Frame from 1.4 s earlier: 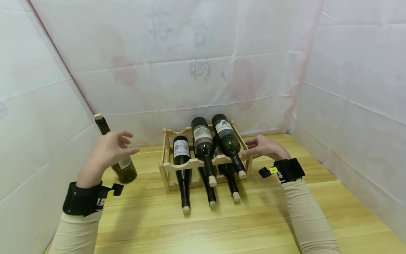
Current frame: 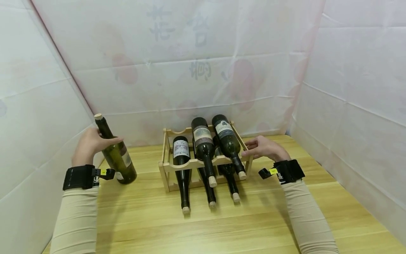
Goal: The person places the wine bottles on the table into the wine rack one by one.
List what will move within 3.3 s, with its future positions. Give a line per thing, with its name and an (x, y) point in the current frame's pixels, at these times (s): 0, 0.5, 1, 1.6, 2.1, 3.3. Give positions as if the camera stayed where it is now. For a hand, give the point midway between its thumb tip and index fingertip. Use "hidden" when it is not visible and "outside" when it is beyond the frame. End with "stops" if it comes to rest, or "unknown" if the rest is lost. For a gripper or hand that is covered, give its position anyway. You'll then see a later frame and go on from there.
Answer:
dark green wine bottle with gray label: (118, 155) (118, 156) (118, 156) (120, 156) (122, 157) (140, 120)
left hand: (114, 140) (118, 140) (118, 141) (120, 143) (120, 142) (141, 108)

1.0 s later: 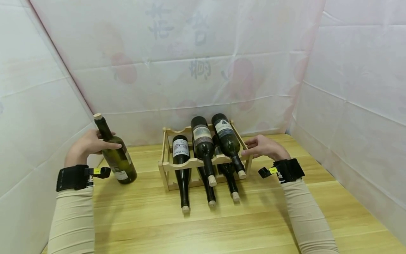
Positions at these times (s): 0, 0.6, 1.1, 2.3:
dark green wine bottle with gray label: (117, 155) (119, 156) (121, 156) (139, 119)
left hand: (117, 141) (119, 142) (119, 142) (140, 107)

